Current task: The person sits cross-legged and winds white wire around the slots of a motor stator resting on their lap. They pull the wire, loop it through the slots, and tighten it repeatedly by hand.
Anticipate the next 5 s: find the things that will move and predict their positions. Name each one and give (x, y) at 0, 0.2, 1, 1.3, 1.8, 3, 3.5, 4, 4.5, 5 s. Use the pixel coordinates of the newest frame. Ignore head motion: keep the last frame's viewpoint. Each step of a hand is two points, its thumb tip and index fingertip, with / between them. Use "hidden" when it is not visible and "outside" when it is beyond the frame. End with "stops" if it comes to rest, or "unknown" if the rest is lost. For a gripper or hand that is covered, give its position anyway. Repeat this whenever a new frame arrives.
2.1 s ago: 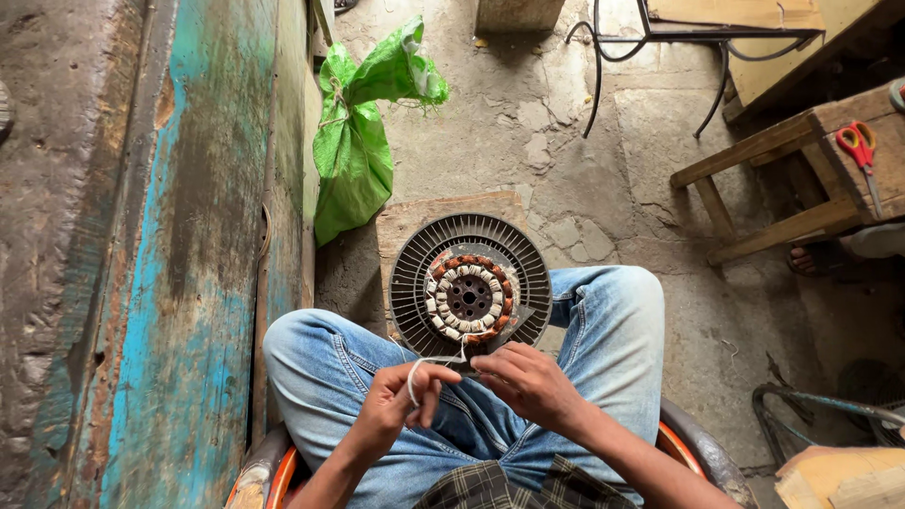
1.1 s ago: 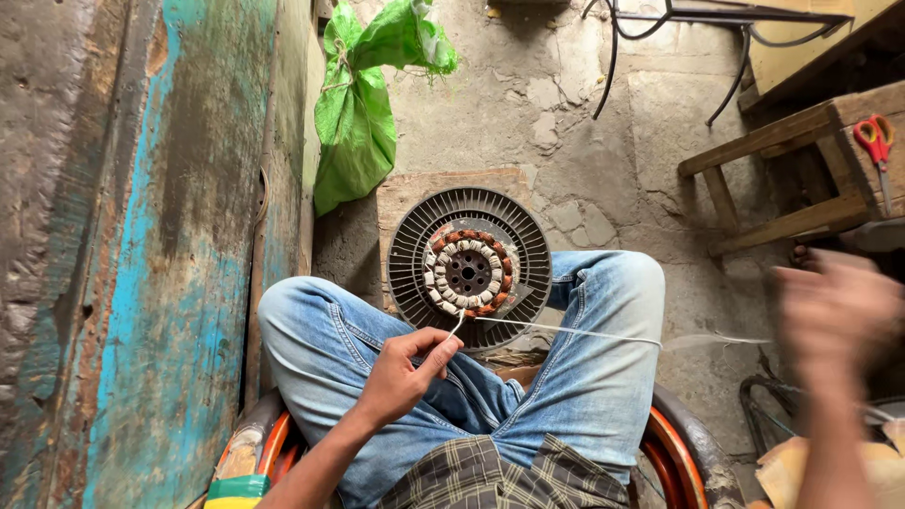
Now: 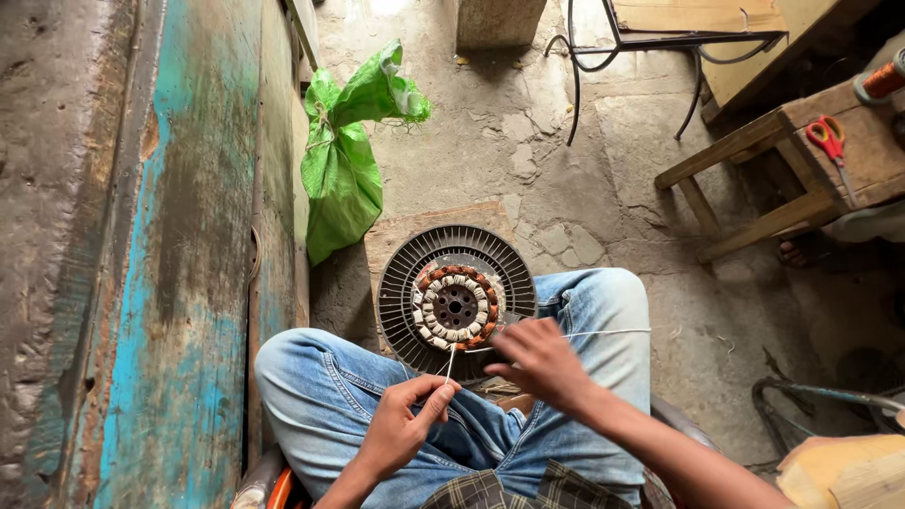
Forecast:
white winding string: (488, 349) (481, 355) (483, 361) (589, 330) (481, 356) (483, 373) (488, 361) (473, 374) (452, 349) (448, 350)
left hand: (451, 387)/(457, 387) (445, 386)/(453, 384) (455, 389)/(461, 389) (452, 389)/(458, 388) (452, 391)/(461, 390) (441, 371)/(449, 364) (446, 377)/(457, 371) (444, 386)/(458, 370) (434, 367)/(446, 356) (435, 369)/(447, 355)
right hand: (501, 365)/(507, 344) (511, 357)/(513, 360) (516, 369)/(510, 361) (784, 291)/(775, 281) (509, 357)/(511, 353) (509, 410)/(516, 404) (508, 378)/(519, 351) (492, 404)/(495, 395) (472, 345)/(462, 331) (472, 346)/(453, 331)

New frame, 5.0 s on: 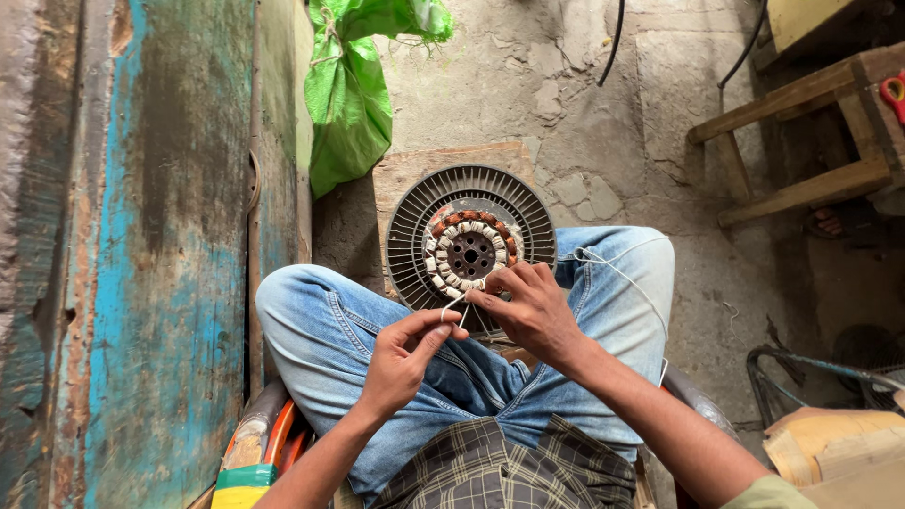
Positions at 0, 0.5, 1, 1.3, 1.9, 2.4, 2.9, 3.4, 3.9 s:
white winding string: (461, 311) (455, 311) (474, 279) (463, 273) (465, 276) (475, 341) (483, 335) (475, 328) (476, 332)
left hand: (447, 330)/(460, 317) (456, 334)/(469, 323) (439, 279)/(440, 265) (457, 306)/(450, 287) (463, 312)/(465, 291) (455, 310)/(466, 292) (457, 313)/(468, 295) (467, 318)/(468, 294) (460, 309)/(465, 292)
right hand: (486, 309)/(468, 292) (480, 330)/(468, 310) (472, 302)/(475, 294) (470, 292)/(472, 283) (477, 312)/(499, 302) (489, 371)/(494, 369) (489, 354)/(507, 335) (478, 352)/(485, 349) (484, 388)/(497, 396)

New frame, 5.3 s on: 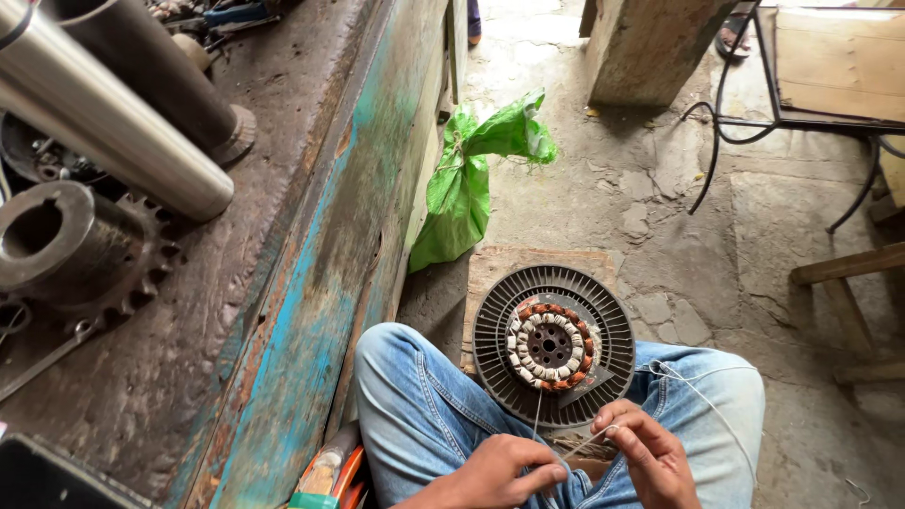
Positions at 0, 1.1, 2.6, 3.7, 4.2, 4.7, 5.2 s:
white winding string: (583, 444) (546, 343) (582, 396) (553, 418) (557, 418) (540, 399) (539, 407)
dark brown and metal tool: hidden hidden hidden (535, 24) (313, 93) outside outside
left hand: (561, 478)/(555, 479) (398, 324)/(402, 315) (491, 283)/(493, 234) outside (305, 136)/(291, 101) outside outside
right hand: (622, 438)/(610, 441) (722, 378)/(723, 369) (610, 416)/(610, 408) (602, 445)/(603, 437) (600, 472)/(604, 466) (583, 433)/(588, 429) (583, 447)/(584, 436)

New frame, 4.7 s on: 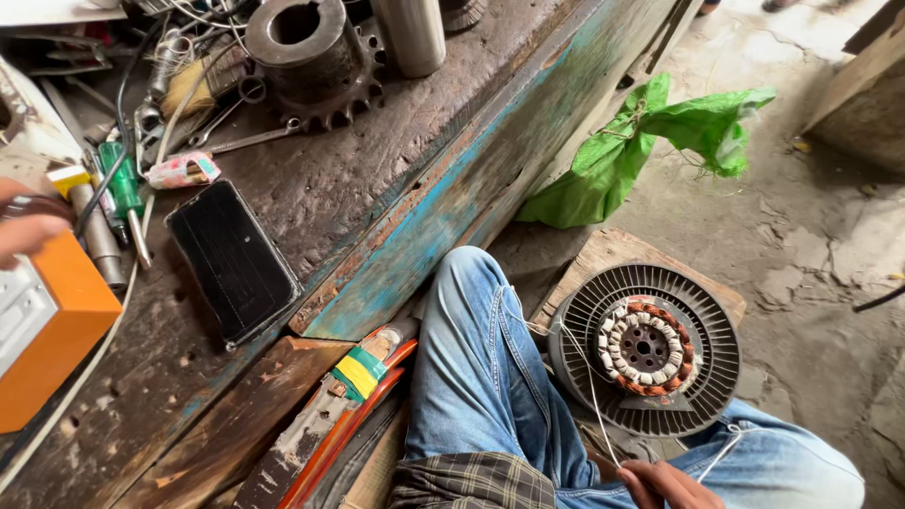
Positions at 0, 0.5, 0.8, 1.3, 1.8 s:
white winding string: (597, 410) (594, 417) (593, 422) (545, 407) (603, 406)
dark brown and metal tool: (34, 211) (103, 290) (134, 260) (153, 247) hidden
left hand: (78, 256)/(77, 245) (155, 261)/(136, 242) (169, 198)/(157, 177) outside/(605, 481) (520, 325)/(527, 320)
right hand: (622, 465)/(629, 464) (617, 477)/(624, 469) (616, 488)/(620, 478) outside (674, 495)/(683, 487)

